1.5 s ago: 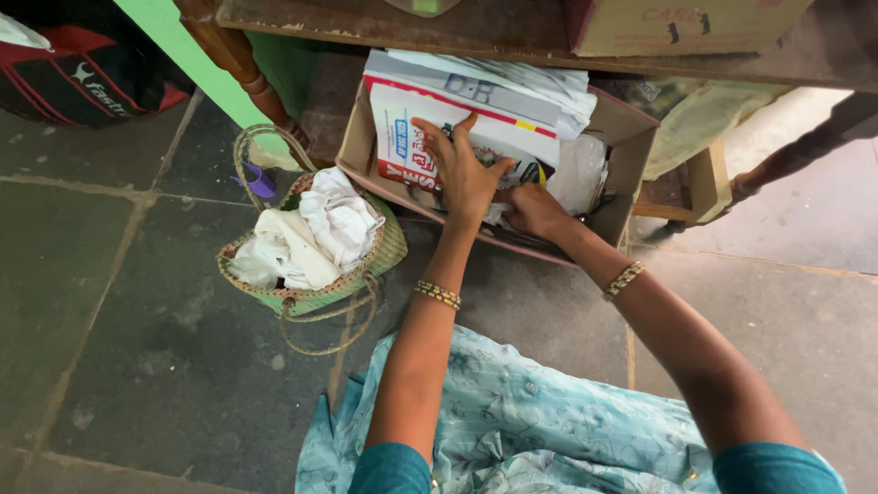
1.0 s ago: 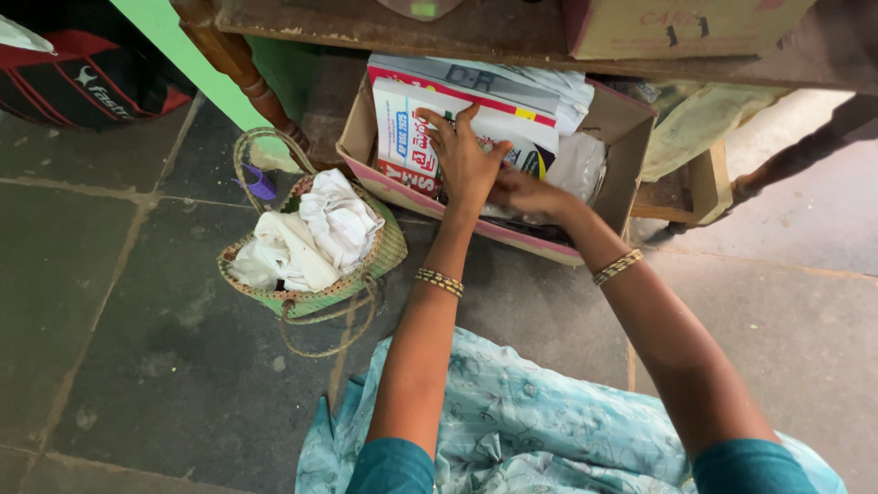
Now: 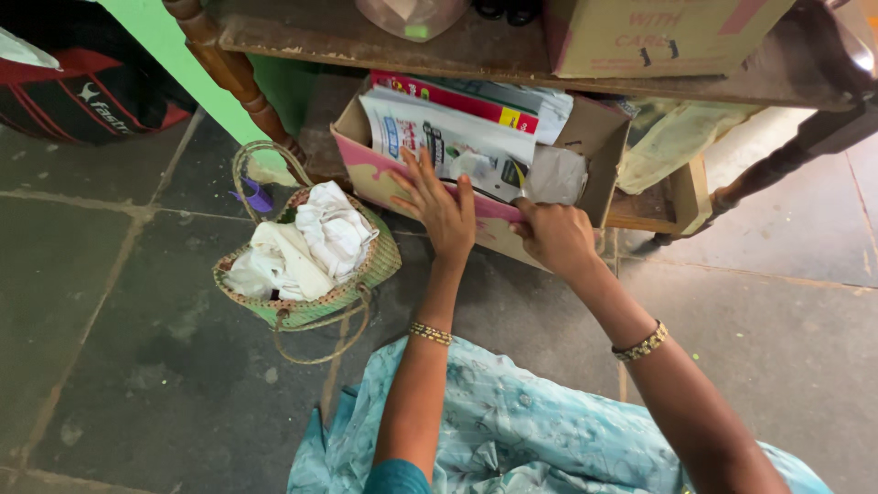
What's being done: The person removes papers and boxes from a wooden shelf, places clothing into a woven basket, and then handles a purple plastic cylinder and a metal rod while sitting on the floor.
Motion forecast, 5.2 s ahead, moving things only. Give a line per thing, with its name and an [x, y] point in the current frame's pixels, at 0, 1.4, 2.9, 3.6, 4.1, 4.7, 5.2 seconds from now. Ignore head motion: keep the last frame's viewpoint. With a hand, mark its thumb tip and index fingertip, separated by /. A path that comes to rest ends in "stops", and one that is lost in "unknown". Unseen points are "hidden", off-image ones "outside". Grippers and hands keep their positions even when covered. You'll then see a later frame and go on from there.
cardboard box with pink rim: [477, 178] [438, 163] [430, 170] [431, 155] [435, 146] [444, 144] [432, 160]
left hand: [463, 175]/[422, 148] [441, 155]/[373, 137] [445, 198]/[403, 164] [432, 132]/[388, 107] [413, 129]/[390, 97] [444, 152]/[390, 130] [446, 178]/[415, 163]
right hand: [512, 227]/[523, 214] [488, 190]/[492, 167] [512, 195]/[547, 146] [494, 183]/[526, 158] [468, 187]/[480, 175] [446, 212]/[456, 147] [494, 202]/[516, 145]

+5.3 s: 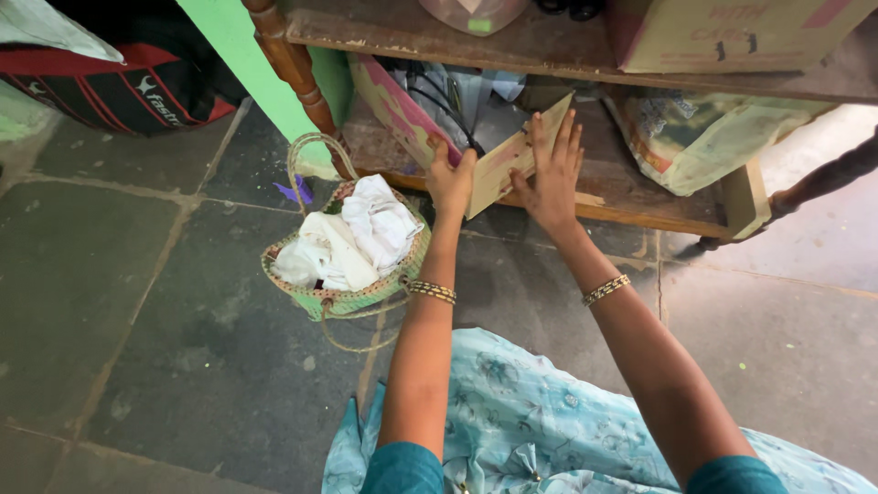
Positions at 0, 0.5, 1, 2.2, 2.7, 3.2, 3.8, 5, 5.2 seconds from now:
cardboard box with pink rim: [460, 134] [469, 98] [447, 60] [420, 22] outside [423, 45] [417, 141] stops
white printed carry bag: hidden [557, 68] [557, 68] [557, 68] [571, 63] [547, 74] [544, 101] [537, 148] [540, 153]
left hand: [471, 149]/[448, 138] [409, 140]/[412, 124] [434, 131]/[392, 105] [431, 106]/[429, 40] [451, 97]/[436, 21] [433, 114]/[423, 44] [506, 165]/[487, 125] [508, 196]/[499, 173] [513, 211]/[504, 188]
right hand: [512, 174]/[539, 114] [493, 170]/[503, 105] [503, 145]/[495, 95] [463, 132]/[448, 85] [521, 54]/[533, 32] [568, 88]/[579, 77] [577, 117]/[576, 120] [618, 181]/[614, 184] [620, 184]/[618, 183]

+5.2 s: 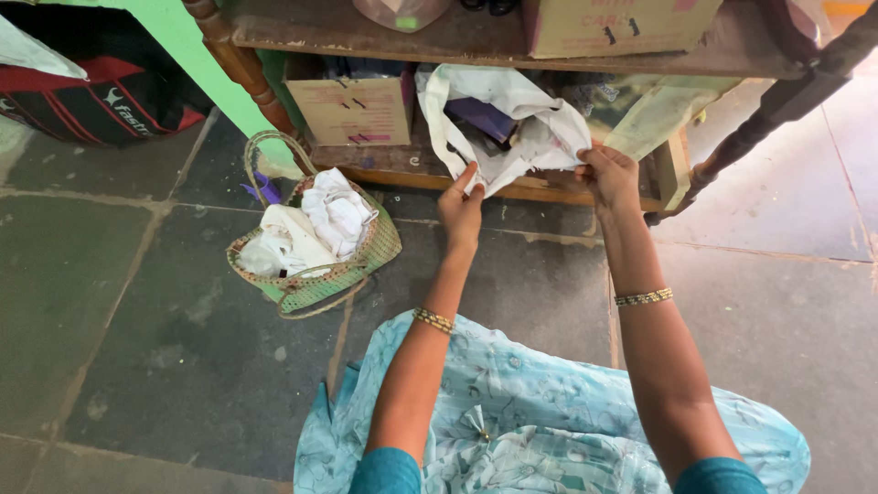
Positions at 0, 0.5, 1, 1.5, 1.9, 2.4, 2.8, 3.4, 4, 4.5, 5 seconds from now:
white printed carry bag: [503, 126] [497, 147] [494, 128] [512, 135] [511, 142] [513, 152] [502, 152] [498, 143] [484, 142] stops
small yellow and purple carton: [481, 119] [481, 119] [481, 119] [484, 107] [487, 118] [495, 144] [493, 168] [533, 151] [528, 118] [520, 139] [559, 141]
left hand: [483, 186]/[473, 164] [485, 217]/[475, 197] [448, 158]/[433, 119] [454, 189]/[443, 134] [455, 196]/[450, 140] [452, 196]/[433, 141] [448, 190]/[427, 138] [447, 196]/[428, 143] [453, 194]/[433, 138] [443, 185]/[418, 133] [460, 202]/[436, 155]
right hand: [584, 153]/[582, 152] [592, 162]/[589, 166] [591, 151]/[591, 143] [509, 139]/[515, 97] [514, 137]/[512, 105] [524, 125]/[534, 123] [535, 156]/[536, 158] [596, 135]/[586, 136] [592, 120]/[573, 96] [577, 142]/[563, 128] [612, 159]/[603, 147]

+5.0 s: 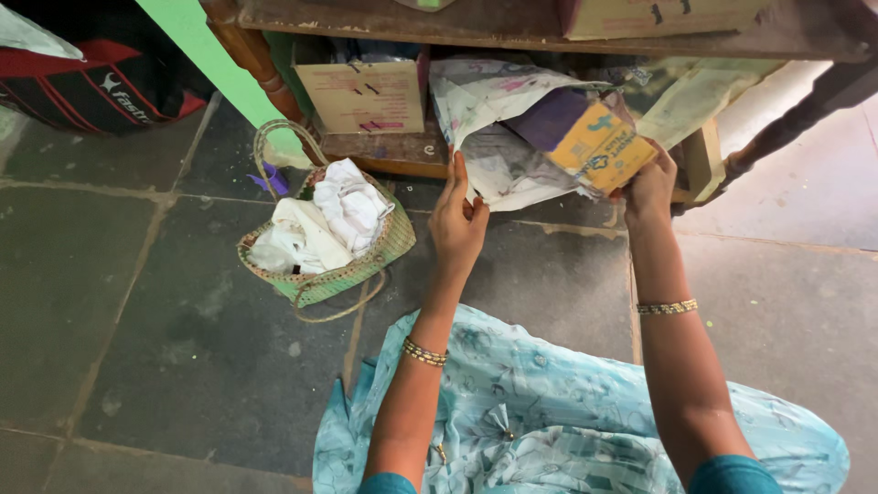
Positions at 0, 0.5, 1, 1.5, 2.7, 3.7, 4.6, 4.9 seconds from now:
white printed carry bag: [510, 134] [508, 136] [508, 133] [504, 114] [541, 125] [528, 113] [564, 116] [557, 107]
small yellow and purple carton: [583, 137] [609, 143] [684, 152] [683, 172] [652, 195] [637, 248] stops
left hand: [479, 200]/[456, 152] [467, 183]/[442, 131] [459, 175]/[426, 127] [468, 164]/[441, 116] [496, 130]/[497, 65] [488, 126]/[498, 62] [509, 86]/[495, 54] [480, 60]/[486, 45]
right hand: [635, 155]/[626, 143] [675, 154]/[656, 148] [739, 178]/[723, 167] [726, 187]/[714, 168] [672, 204]/[667, 197] [690, 186]/[686, 174] [606, 94]/[617, 69] [607, 95]/[611, 68]

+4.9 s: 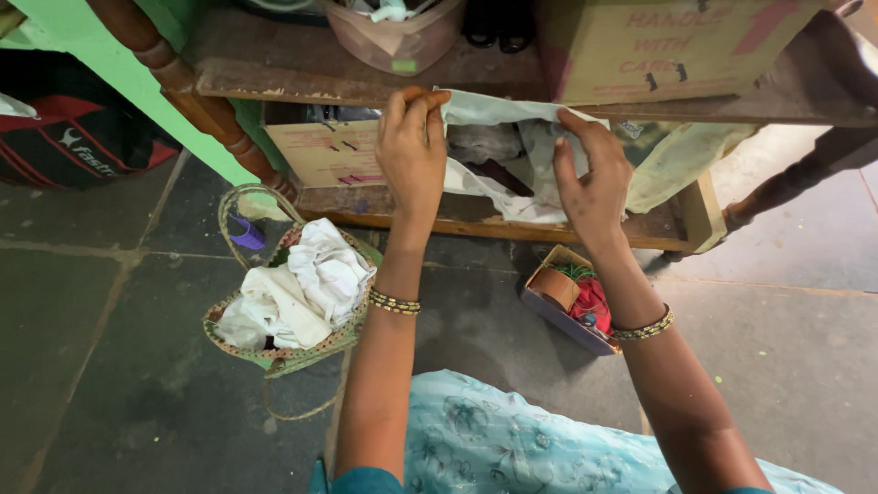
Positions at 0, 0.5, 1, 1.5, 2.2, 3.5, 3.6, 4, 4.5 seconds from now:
white printed carry bag: [514, 154] [497, 159] [503, 161] [514, 151] [501, 138] [498, 156] [499, 164] [506, 168] [503, 207]
left hand: [437, 110]/[442, 96] [428, 118]/[434, 91] [482, 133]/[495, 106] [467, 117]/[501, 86] [463, 128]/[487, 83] [455, 140]/[479, 95] [454, 144]/[481, 98] [457, 155]/[485, 93] [435, 175]/[460, 149]
right hand: [562, 143]/[564, 118] [521, 166]/[516, 123] [535, 148]/[524, 113] [472, 206]/[469, 173] [489, 120]/[499, 105] [491, 174]/[484, 167] [496, 188]/[489, 182] [507, 228]/[501, 215] [528, 231]/[545, 199]

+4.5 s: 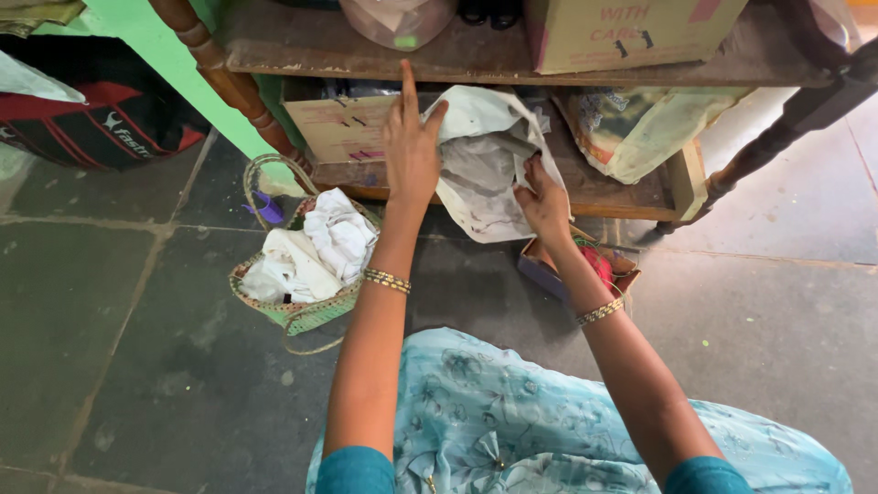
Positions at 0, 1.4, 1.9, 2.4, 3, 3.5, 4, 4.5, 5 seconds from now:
white printed carry bag: [490, 162] [478, 138] [466, 125] [482, 136] [466, 141] [480, 119] [512, 112] [522, 112] [526, 115]
left hand: [421, 130]/[445, 103] [421, 133]/[424, 96] [418, 128]/[417, 90] [449, 142]/[431, 101] [437, 174]/[399, 137] [452, 168]/[475, 157] [502, 144]/[413, 110] [448, 113]/[461, 104] [454, 127]/[482, 66]
right hand: [516, 187]/[532, 156] [553, 165]/[549, 169] [594, 130]/[589, 125] [519, 227]/[504, 195] [517, 205]/[547, 154] [555, 151]/[550, 138] [606, 140]/[589, 133] [517, 161]/[502, 140] [563, 78]/[572, 39]

